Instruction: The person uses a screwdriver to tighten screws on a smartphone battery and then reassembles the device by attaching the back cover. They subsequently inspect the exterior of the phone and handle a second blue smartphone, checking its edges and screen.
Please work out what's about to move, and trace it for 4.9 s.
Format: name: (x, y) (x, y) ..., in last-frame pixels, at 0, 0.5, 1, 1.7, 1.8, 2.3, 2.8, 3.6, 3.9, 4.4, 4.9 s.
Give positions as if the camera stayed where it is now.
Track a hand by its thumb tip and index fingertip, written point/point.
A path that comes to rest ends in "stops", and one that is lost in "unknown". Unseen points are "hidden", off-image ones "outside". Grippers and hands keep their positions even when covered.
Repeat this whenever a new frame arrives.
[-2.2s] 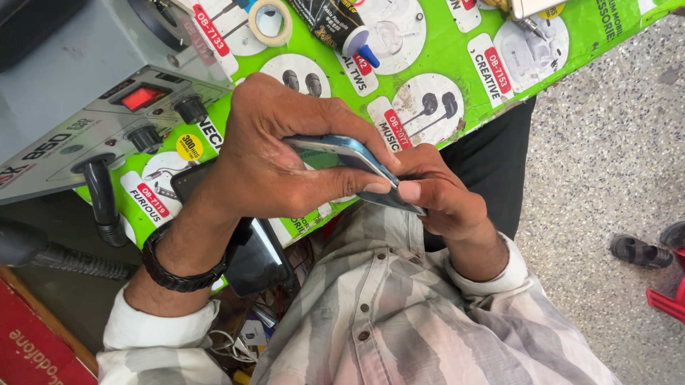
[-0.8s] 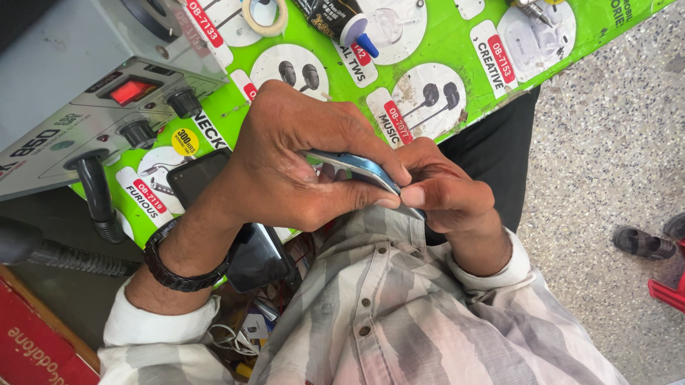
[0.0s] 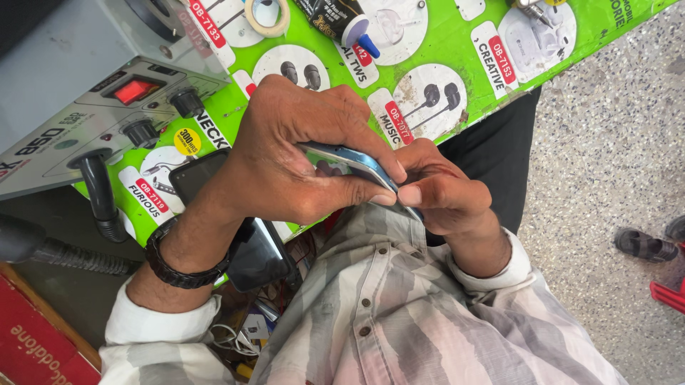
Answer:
blue smartphone with white front bezel: (361, 179) (340, 187) (347, 175) (359, 153) (360, 152) (354, 153) (350, 152) (354, 149) stops
left hand: (390, 195)/(387, 170) (368, 185)/(367, 144) (372, 173)/(375, 127) (368, 160)/(366, 139) (370, 161)/(370, 140) (361, 161)/(369, 140) (362, 166)/(365, 139) (361, 156)/(365, 134) (357, 163)/(363, 137) (363, 159)/(368, 131) (362, 152)/(367, 120)
right hand: (422, 198)/(378, 198) (408, 153)/(396, 144) (389, 168)/(385, 141) (376, 166)/(401, 141) (375, 169)/(417, 137) (373, 169)/(391, 142) (376, 168)/(401, 142) (378, 160)/(401, 138) (375, 165)/(401, 137) (373, 164)/(393, 135) (376, 157)/(395, 129)

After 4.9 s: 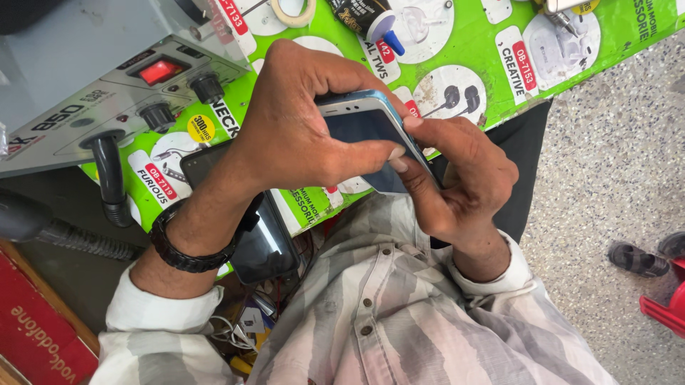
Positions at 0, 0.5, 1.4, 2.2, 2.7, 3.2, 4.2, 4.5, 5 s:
blue smartphone with white front bezel: (377, 142) (379, 145) (396, 66) (350, 18) (333, 7) (335, 14) (353, 26) (414, 93) (398, 96)
left hand: (388, 149)/(395, 117) (388, 152)/(396, 128) (385, 34)/outside (416, 81)/outside (412, 85)/outside (413, 76)/outside (427, 103)/outside (414, 161)/outside (398, 162)/(458, 22)
right hand: (397, 156)/(420, 128) (398, 160)/(427, 139) (475, 132)/(489, 91) (443, 135)/(434, 106) (426, 130)/(423, 107) (434, 125)/(426, 107) (417, 139)/(431, 111) (489, 138)/(486, 88) (451, 109)/(452, 86)

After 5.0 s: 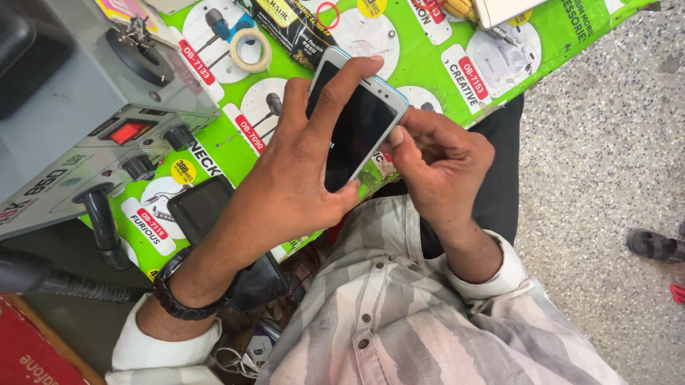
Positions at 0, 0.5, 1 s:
blue smartphone with white front bezel: (342, 126) (329, 128) (299, 116)
left hand: (351, 185)/(368, 63) (333, 187)/(372, 76) (342, 150)/(262, 10)
right hand: (397, 131)/(395, 110) (401, 129)/(384, 106) (402, 134)/(373, 119)

